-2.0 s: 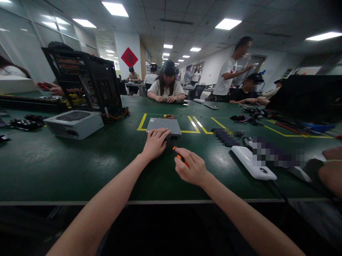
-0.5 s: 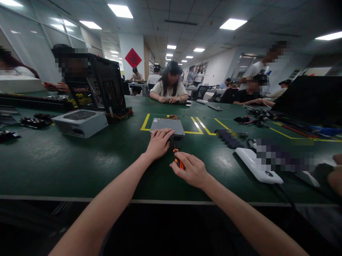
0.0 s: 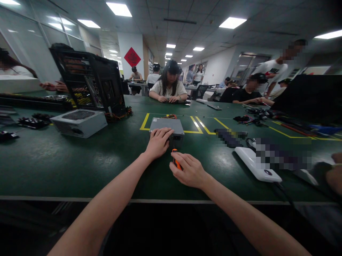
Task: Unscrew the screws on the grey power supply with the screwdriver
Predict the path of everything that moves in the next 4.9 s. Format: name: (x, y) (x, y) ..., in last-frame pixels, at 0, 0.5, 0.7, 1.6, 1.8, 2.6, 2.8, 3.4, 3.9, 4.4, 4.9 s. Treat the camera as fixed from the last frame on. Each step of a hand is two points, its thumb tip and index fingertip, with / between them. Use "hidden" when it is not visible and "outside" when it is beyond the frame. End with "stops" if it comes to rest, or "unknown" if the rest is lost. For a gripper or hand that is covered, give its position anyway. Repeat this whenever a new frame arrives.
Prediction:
orange and black screwdriver: (175, 155) (177, 155) (175, 155) (177, 154) (178, 154) (177, 154) (177, 154) (178, 154) (180, 149) (179, 148) (180, 153)
right hand: (174, 168)/(171, 165) (174, 167)/(172, 163) (173, 169)/(170, 164) (176, 164)/(172, 162) (177, 165)/(173, 162) (176, 170)/(173, 165) (177, 170)/(172, 165) (177, 166)/(173, 162) (182, 161)/(179, 157) (179, 156)/(179, 150) (177, 160)/(181, 154)

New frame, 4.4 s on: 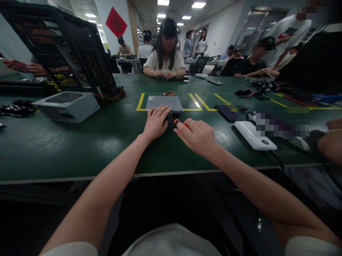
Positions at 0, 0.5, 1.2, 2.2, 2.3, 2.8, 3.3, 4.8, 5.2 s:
orange and black screwdriver: (178, 123) (180, 129) (181, 128) (180, 129) (181, 127) (180, 128) (180, 128) (177, 130) (175, 130)
right hand: (178, 131)/(178, 126) (176, 136)/(180, 130) (182, 137)/(179, 136) (181, 139)/(178, 135) (181, 138)/(178, 135) (180, 138)/(178, 134) (181, 138)/(180, 132) (178, 142)/(174, 139) (177, 144)/(171, 142)

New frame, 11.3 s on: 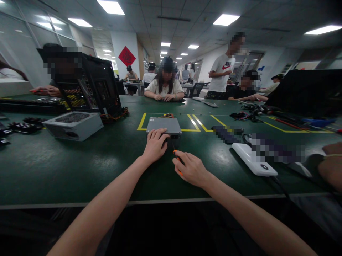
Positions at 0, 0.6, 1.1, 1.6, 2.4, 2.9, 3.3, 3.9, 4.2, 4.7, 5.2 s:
orange and black screwdriver: (176, 155) (182, 155) (196, 150) (192, 150) (187, 140) (190, 140) (188, 142) (186, 144) (186, 146) (188, 156) (188, 155)
left hand: (166, 142)/(171, 138) (165, 142)/(170, 137) (174, 152)/(175, 150) (172, 153)/(174, 152) (171, 155)/(174, 154) (173, 154)/(176, 147) (173, 155)/(177, 147) (172, 154)/(177, 147) (171, 152)/(175, 142) (171, 150)/(173, 143) (171, 149)/(173, 143)
right hand: (177, 164)/(174, 161) (183, 161)/(183, 162) (199, 144)/(200, 146) (192, 144)/(197, 143) (182, 130)/(190, 128) (187, 133)/(194, 134) (184, 135)/(191, 135) (182, 139)/(189, 138) (182, 142)/(188, 142) (185, 159)/(187, 159) (184, 158)/(186, 157)

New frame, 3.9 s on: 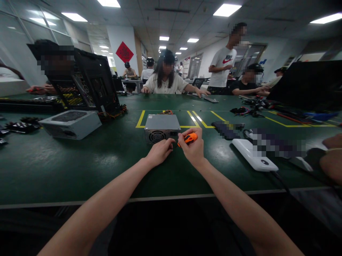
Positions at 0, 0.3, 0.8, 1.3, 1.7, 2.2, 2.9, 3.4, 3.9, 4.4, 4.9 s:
orange and black screwdriver: (184, 141) (184, 142) (186, 153) (187, 152) (186, 151) (186, 151) (185, 151) (186, 152) (187, 150) (189, 148) (190, 148)
left hand: (171, 151)/(175, 144) (170, 149)/(174, 138) (169, 147)/(172, 140) (169, 146)/(171, 140) (170, 146)/(172, 140) (170, 146)/(172, 140) (166, 139)/(169, 135) (163, 135)/(167, 130) stops
right hand: (180, 136)/(187, 134) (181, 139)/(186, 138) (183, 156)/(185, 156) (183, 155)/(184, 154) (183, 155)/(184, 154) (183, 154)/(184, 153) (180, 158)/(182, 153) (180, 161)/(183, 158) (183, 158)/(185, 153) (187, 154)/(189, 153) (188, 153)/(188, 155)

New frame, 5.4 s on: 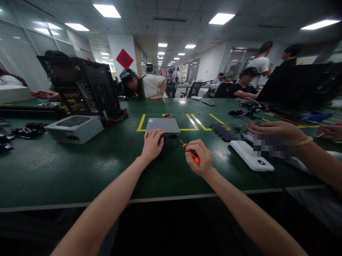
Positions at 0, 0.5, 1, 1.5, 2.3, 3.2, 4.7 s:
left hand: (162, 139)/(166, 133) (162, 139)/(166, 133) (162, 139)/(166, 133) (162, 139)/(166, 133) (161, 140)/(165, 132) (159, 141)/(162, 134) (164, 146)/(166, 132)
right hand: (187, 154)/(188, 153) (186, 153)/(186, 147) (184, 153)/(183, 149) (185, 152)/(182, 150) (185, 154)/(183, 151) (183, 157)/(181, 156) (181, 156)/(177, 155)

